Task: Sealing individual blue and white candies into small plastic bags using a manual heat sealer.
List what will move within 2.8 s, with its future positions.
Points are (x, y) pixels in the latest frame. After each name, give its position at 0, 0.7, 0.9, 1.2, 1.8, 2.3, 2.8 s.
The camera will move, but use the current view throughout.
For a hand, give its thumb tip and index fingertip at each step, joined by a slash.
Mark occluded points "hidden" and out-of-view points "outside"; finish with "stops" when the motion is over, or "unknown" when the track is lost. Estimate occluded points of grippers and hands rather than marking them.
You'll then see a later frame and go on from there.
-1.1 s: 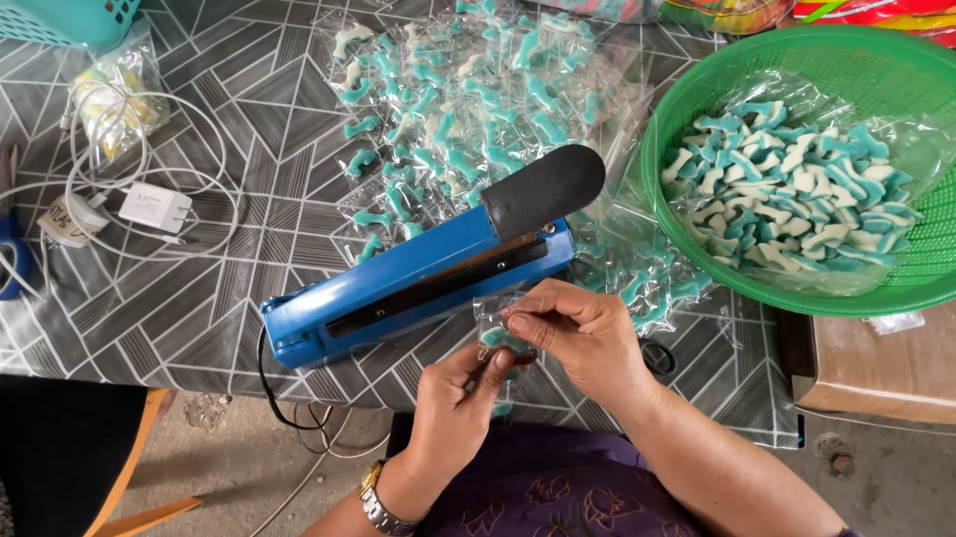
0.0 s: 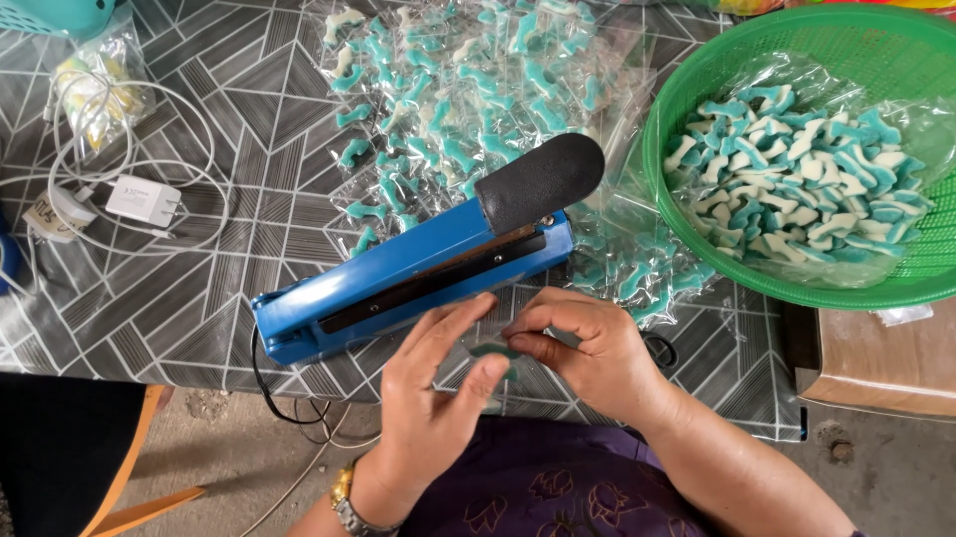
small clear plastic bag with blue and white candies: (494, 357) (505, 380) (512, 387) (511, 391) (505, 381) (502, 329) (605, 340)
left hand: (501, 355)/(493, 305) (501, 349)/(496, 350) (501, 357)/(492, 353) (503, 362)/(491, 360) (506, 358)/(507, 348) (517, 374)/(510, 344) (568, 425)/(585, 372)
right hand: (515, 342)/(505, 334) (521, 341)/(514, 324) (520, 351)/(515, 332) (516, 355)/(504, 336) (522, 333)/(518, 340) (531, 331)/(528, 336) (675, 313)/(664, 284)

